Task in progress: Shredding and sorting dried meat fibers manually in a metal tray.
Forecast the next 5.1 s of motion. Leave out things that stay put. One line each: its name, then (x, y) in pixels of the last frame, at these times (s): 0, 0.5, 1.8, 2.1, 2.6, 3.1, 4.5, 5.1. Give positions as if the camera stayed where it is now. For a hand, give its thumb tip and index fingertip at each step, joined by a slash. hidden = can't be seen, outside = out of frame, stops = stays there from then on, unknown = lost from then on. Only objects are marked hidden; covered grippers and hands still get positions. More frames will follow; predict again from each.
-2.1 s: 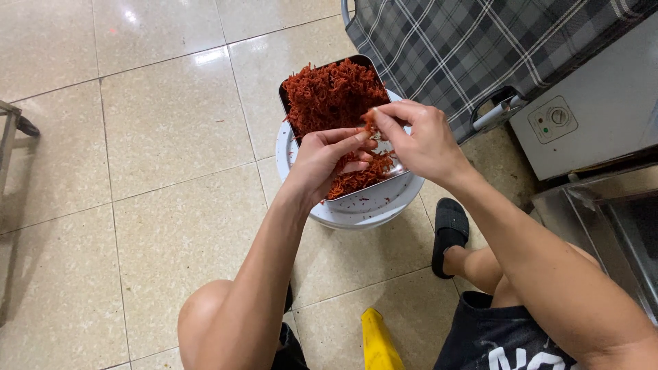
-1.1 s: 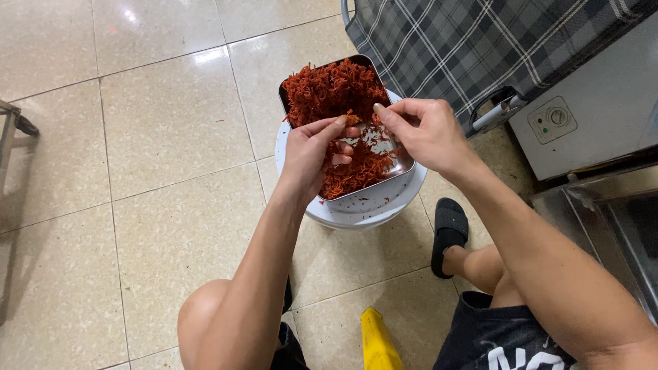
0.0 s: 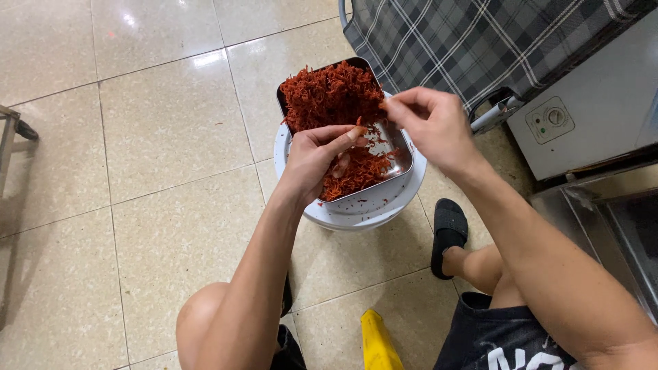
small clump of red dried meat fibers: (361, 128) (364, 130) (348, 138) (358, 131) (367, 123) (367, 122) (355, 125) (357, 120)
left hand: (355, 132)/(361, 129) (359, 136)/(367, 137) (344, 127)/(366, 136) (353, 127)/(370, 134) (357, 119)/(368, 132) (358, 121)/(369, 134) (350, 125)/(356, 127) (345, 117)/(353, 121)
right hand: (392, 98)/(388, 101) (372, 129)/(367, 128) (347, 169)/(351, 149) (362, 150)/(363, 138) (378, 121)/(381, 119) (378, 127)/(379, 122) (366, 126)/(367, 130) (374, 120)/(370, 118)

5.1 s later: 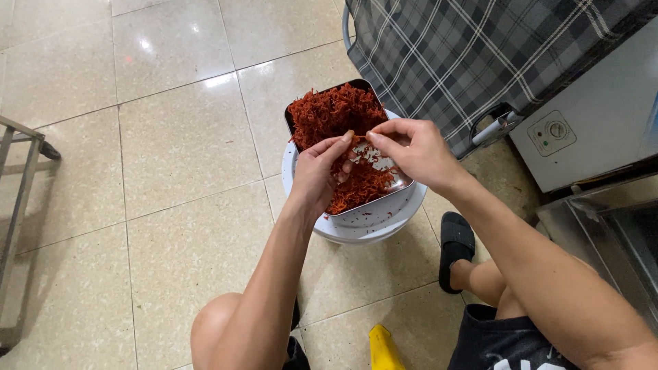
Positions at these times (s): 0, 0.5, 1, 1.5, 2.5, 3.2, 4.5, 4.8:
small clump of red dried meat fibers: (358, 138) (358, 141) (357, 140) (359, 139) (361, 141) (360, 144) (357, 149) (343, 164)
left hand: (346, 135)/(354, 139) (351, 138)/(359, 146) (349, 135)/(359, 141) (356, 144)/(362, 138) (357, 146)/(360, 142) (356, 145)/(362, 146) (346, 138)/(355, 155) (331, 132)/(356, 142)
right hand: (373, 138)/(369, 136) (366, 141)/(365, 140) (367, 147)/(366, 143) (369, 147)/(369, 139) (370, 138)/(371, 135) (367, 139)/(368, 138) (378, 154)/(369, 146) (354, 168)/(354, 157)

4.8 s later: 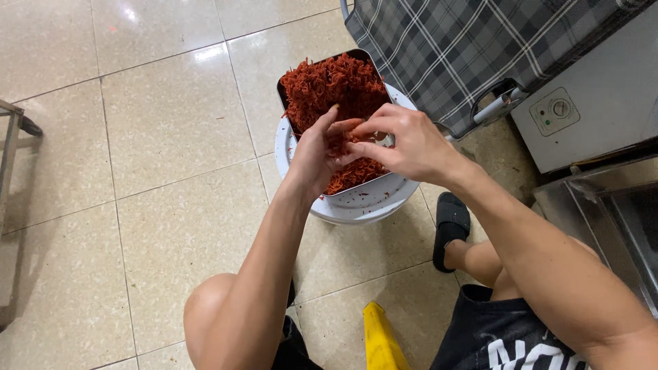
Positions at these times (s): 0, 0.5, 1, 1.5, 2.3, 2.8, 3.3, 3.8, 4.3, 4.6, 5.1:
small clump of red dried meat fibers: (344, 144) (354, 127) (356, 118) (358, 117) (348, 117) (357, 118) (350, 121) (363, 120) (361, 128) (360, 120) (363, 119)
left hand: (333, 110)/(358, 121) (337, 120)/(352, 111) (346, 118)/(352, 111) (346, 118)/(353, 112) (339, 116)/(347, 109) (346, 119)/(352, 110) (339, 121)/(344, 113) (357, 125)/(363, 123) (360, 131)/(363, 130) (349, 128)/(352, 125) (359, 122)/(363, 117)
right hand: (356, 148)/(356, 136) (371, 123)/(371, 120) (370, 118)/(375, 121) (377, 109)/(379, 108) (385, 101)/(377, 109) (369, 121)/(360, 115) (378, 113)/(372, 107) (372, 120)/(368, 114) (373, 130)/(370, 126) (379, 115)/(378, 114) (376, 119)/(376, 116)

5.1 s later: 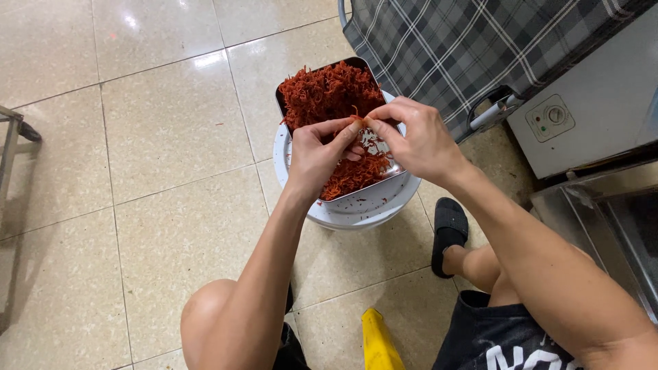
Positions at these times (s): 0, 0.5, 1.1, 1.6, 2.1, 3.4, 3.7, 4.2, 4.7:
left hand: (355, 124)/(359, 120) (359, 127)/(361, 122) (343, 126)/(341, 122) (352, 130)/(356, 128) (344, 125)/(362, 120) (352, 130)/(355, 113) (354, 129)/(359, 123) (345, 125)/(354, 122) (360, 129)/(361, 120)
right hand: (372, 122)/(371, 119) (370, 128)/(370, 125) (388, 103)/(378, 99) (374, 117)/(369, 111) (373, 117)/(372, 121) (377, 118)/(376, 115) (374, 119)/(373, 117) (391, 99)/(391, 97) (372, 122)/(370, 115)

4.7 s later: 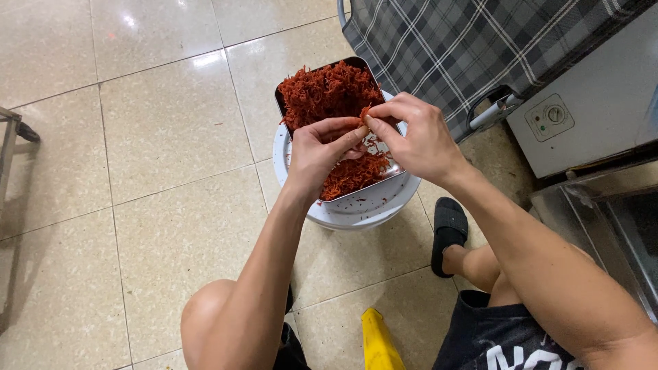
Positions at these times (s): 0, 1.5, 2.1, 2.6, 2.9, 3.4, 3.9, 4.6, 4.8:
left hand: (360, 129)/(361, 120) (346, 125)/(352, 122) (349, 127)/(354, 126) (350, 126)/(356, 125) (356, 129)/(362, 127) (350, 130)/(353, 130) (353, 129)/(359, 128) (346, 128)/(349, 128) (347, 127)/(353, 125)

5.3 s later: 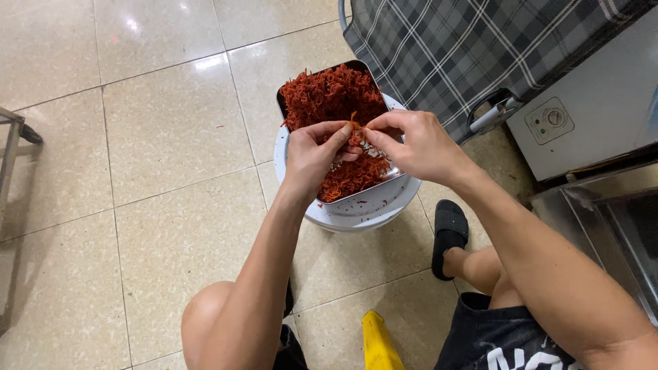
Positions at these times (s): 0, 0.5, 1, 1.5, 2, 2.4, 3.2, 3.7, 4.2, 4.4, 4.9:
small clump of red dried meat fibers: (356, 129) (355, 124) (355, 124) (361, 124) (357, 136) (359, 141) (357, 137) (362, 132) (361, 128) (363, 130) (361, 117)
left hand: (347, 125)/(353, 124) (341, 123)/(346, 119) (341, 127)/(347, 124) (346, 136)/(352, 119) (352, 136)/(349, 107) (351, 143)/(347, 122) (356, 145)/(365, 138) (350, 133)/(356, 131) (353, 120)/(362, 132) (358, 132)/(364, 129) (346, 121)/(352, 122)
right hand: (370, 134)/(368, 129) (375, 128)/(371, 125) (379, 126)/(375, 121) (378, 129)/(371, 116) (369, 137)/(366, 128) (377, 133)/(374, 133) (365, 134)/(362, 129) (376, 131)/(373, 123) (371, 131)/(368, 125) (373, 126)/(369, 119) (373, 117)/(368, 111)

